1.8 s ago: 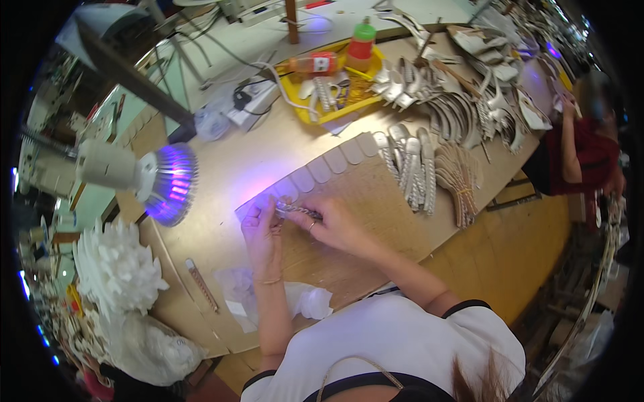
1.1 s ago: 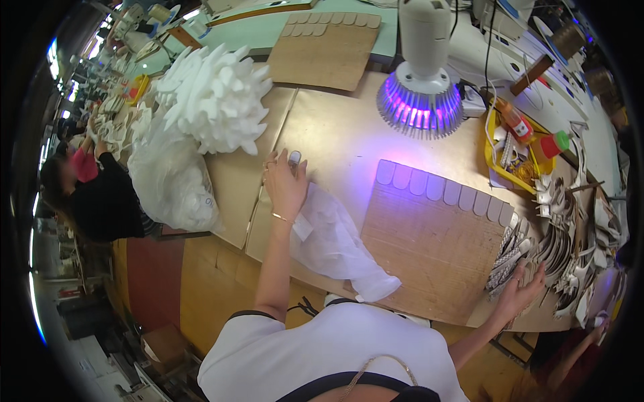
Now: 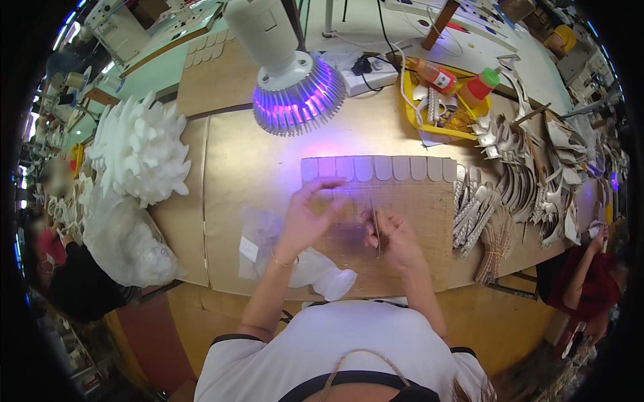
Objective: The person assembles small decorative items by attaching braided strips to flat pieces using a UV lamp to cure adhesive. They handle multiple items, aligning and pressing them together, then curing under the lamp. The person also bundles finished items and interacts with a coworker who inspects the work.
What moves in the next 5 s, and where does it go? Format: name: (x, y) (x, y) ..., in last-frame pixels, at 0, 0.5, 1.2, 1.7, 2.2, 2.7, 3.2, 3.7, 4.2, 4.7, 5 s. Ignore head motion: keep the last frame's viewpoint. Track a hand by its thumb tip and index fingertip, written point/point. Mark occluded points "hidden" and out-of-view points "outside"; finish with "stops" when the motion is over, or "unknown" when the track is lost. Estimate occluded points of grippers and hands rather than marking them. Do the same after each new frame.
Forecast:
silver braided strap: (377, 231) (368, 202) (355, 182) (347, 166) (331, 158) (316, 164) stops
small white patch: hidden hidden (331, 203) (327, 183) (314, 163) hidden hidden hidden hidden hidden hidden
left hand: (341, 199)/(339, 183) (308, 177)/(302, 175) (320, 190)/(324, 186) (308, 166)/(315, 159) (302, 166)/(295, 148) stops
right hand: (381, 211)/(364, 219) (375, 203)/(367, 205) (355, 197)/(355, 185) (344, 188)/(353, 164) (334, 173)/(339, 150) (338, 180)/(348, 148) (338, 180)/(348, 148) (340, 180)/(350, 149) stops

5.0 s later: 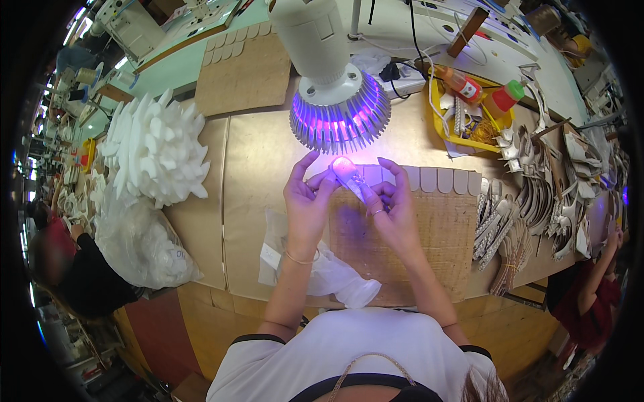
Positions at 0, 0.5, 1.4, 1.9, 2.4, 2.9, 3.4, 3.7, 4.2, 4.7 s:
silver braided strap: (352, 179) (351, 182) (354, 184) (352, 185) (353, 186) (358, 204) hidden hidden hidden hidden
small translucent plastic bag: (320, 269) (320, 269) (320, 269) (320, 269) (320, 269) (320, 269) (320, 269) (315, 267) (228, 209) (262, 213)
cardboard sheet with row of tabs: (401, 232) (401, 232) (401, 232) (401, 232) (401, 232) (401, 232) (401, 232) (401, 232) (372, 223) (343, 184)
left hand: (332, 177)/(318, 153) (324, 172)/(324, 156) (343, 194)/(329, 157) (341, 194)/(331, 159) (343, 178)/(345, 164) (337, 178)/(343, 177) (391, 249)/(381, 207) (332, 288)/(334, 259) (227, 217)/(213, 204) (262, 236)/(253, 217)
right hand: (366, 191)/(382, 162) (366, 196)/(379, 166) (368, 195)/(382, 167) (367, 196)/(382, 168) (367, 199)/(383, 170) (368, 219)/(374, 219) (459, 248)/(457, 249) (506, 248)/(508, 250) (439, 259)/(436, 264) (455, 245)/(462, 237)

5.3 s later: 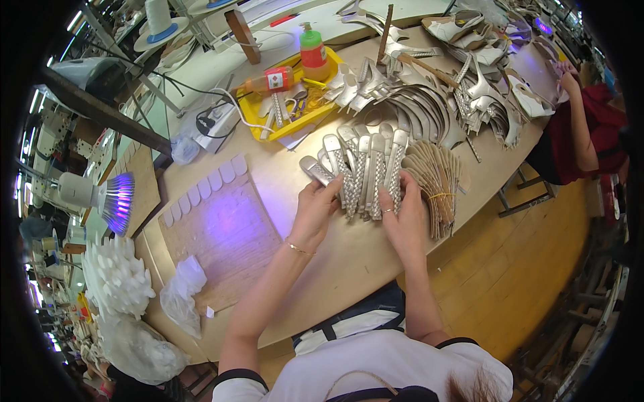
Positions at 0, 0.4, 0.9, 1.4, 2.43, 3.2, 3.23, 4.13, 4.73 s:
bunch of silver braided straps: (360, 169) (360, 158) (354, 168) (316, 226) (290, 225) (298, 234) (297, 230) (276, 222) (279, 220)
left hand: (338, 175)/(338, 175) (359, 165)/(345, 157) (352, 173)/(352, 167) (331, 258)/(321, 242) (327, 258)/(317, 231) (325, 260)/(320, 240) (323, 258)/(320, 239) (310, 246)/(304, 227) (297, 242)/(290, 223)
right hand: (382, 191)/(403, 173) (368, 185)/(396, 168) (362, 189)/(383, 168) (337, 254)/(350, 220) (323, 251)/(345, 180) (326, 223)/(347, 166) (329, 218)/(350, 164) (350, 188)/(354, 165) (313, 217)/(323, 191)

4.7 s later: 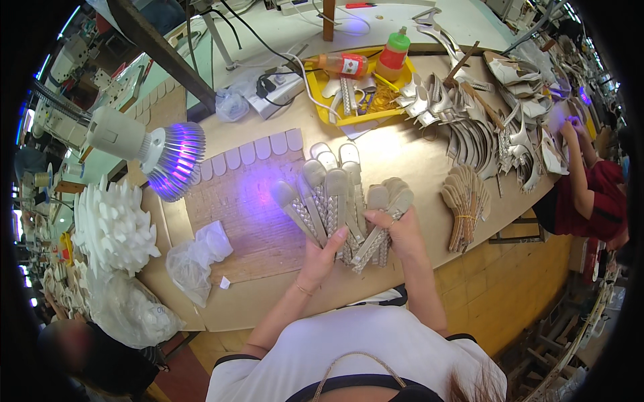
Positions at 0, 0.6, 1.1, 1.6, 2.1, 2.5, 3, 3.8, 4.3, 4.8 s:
bunch of silver braided straps: (340, 209) (353, 219) (349, 217) (352, 221) (348, 220) (313, 217) (340, 188) (374, 225) (366, 232) (356, 241)
left hand: (343, 231)/(335, 210) (343, 250)/(342, 225) (338, 242)/(339, 224) (348, 250)/(345, 227) (343, 237)/(331, 216) (327, 227)/(314, 210) (359, 202)/(350, 192) (366, 247)/(363, 222) (360, 251)/(352, 226) (355, 248)/(350, 235)
right hand: (370, 213)/(378, 189) (370, 224)/(373, 194) (365, 222)/(369, 201) (365, 234)/(370, 202) (371, 218)/(386, 198) (404, 211)/(418, 196) (470, 223)/(476, 210) (391, 244)/(396, 211) (375, 249)/(382, 220) (374, 242)/(384, 223)

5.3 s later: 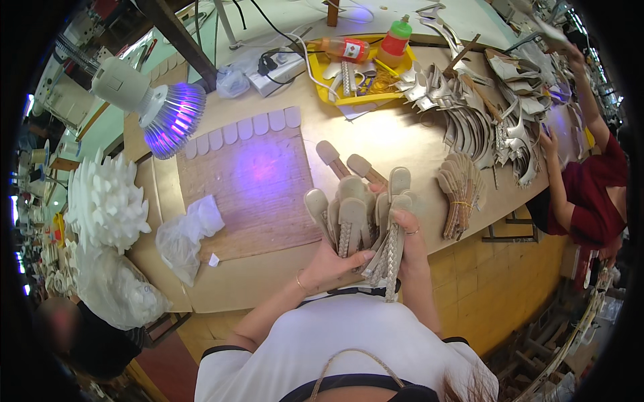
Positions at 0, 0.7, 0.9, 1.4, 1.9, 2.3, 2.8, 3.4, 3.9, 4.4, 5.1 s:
bunch of silver braided straps: (362, 223) (366, 222) (354, 229) (351, 228) (357, 237) (365, 261) (362, 257) (355, 251) (345, 257) (346, 238) (354, 252)
left hand: (368, 250)/(356, 220) (358, 254)/(350, 213) (352, 255)/(352, 226) (355, 262)/(357, 229) (365, 268)/(375, 235) (359, 287)/(377, 253) (352, 283)/(370, 251) (343, 274)/(358, 246) (324, 274)/(355, 250) (343, 262)/(352, 232) (364, 276)/(368, 237)
right hand: (393, 212)/(381, 191) (379, 221)/(389, 188) (364, 223)/(389, 189) (357, 223)/(389, 187) (366, 214)/(367, 182) (355, 238)/(353, 230) (341, 217)/(339, 207) (370, 224)/(368, 207) (357, 232)/(353, 216) (380, 230)/(388, 165) (352, 235)/(349, 181)

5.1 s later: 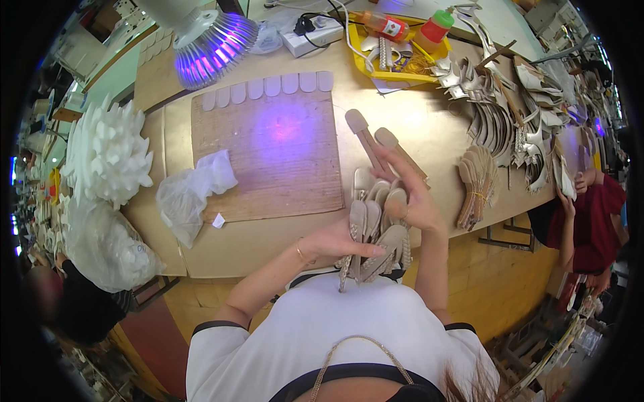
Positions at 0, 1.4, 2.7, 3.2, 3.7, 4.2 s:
bunch of silver braided straps: (374, 226) (359, 185) (342, 172) (356, 182) (356, 186) (353, 188)
left hand: (381, 253)/(387, 214) (349, 181)/(361, 170) (331, 170)/(351, 168) (340, 175)/(355, 163) (348, 194)/(358, 174) (354, 197)/(356, 175)
right hand: (379, 206)/(379, 153) (381, 188)/(392, 168) (353, 205)/(350, 180) (388, 174)/(391, 174) (385, 169)/(403, 149) (386, 169)/(396, 153)

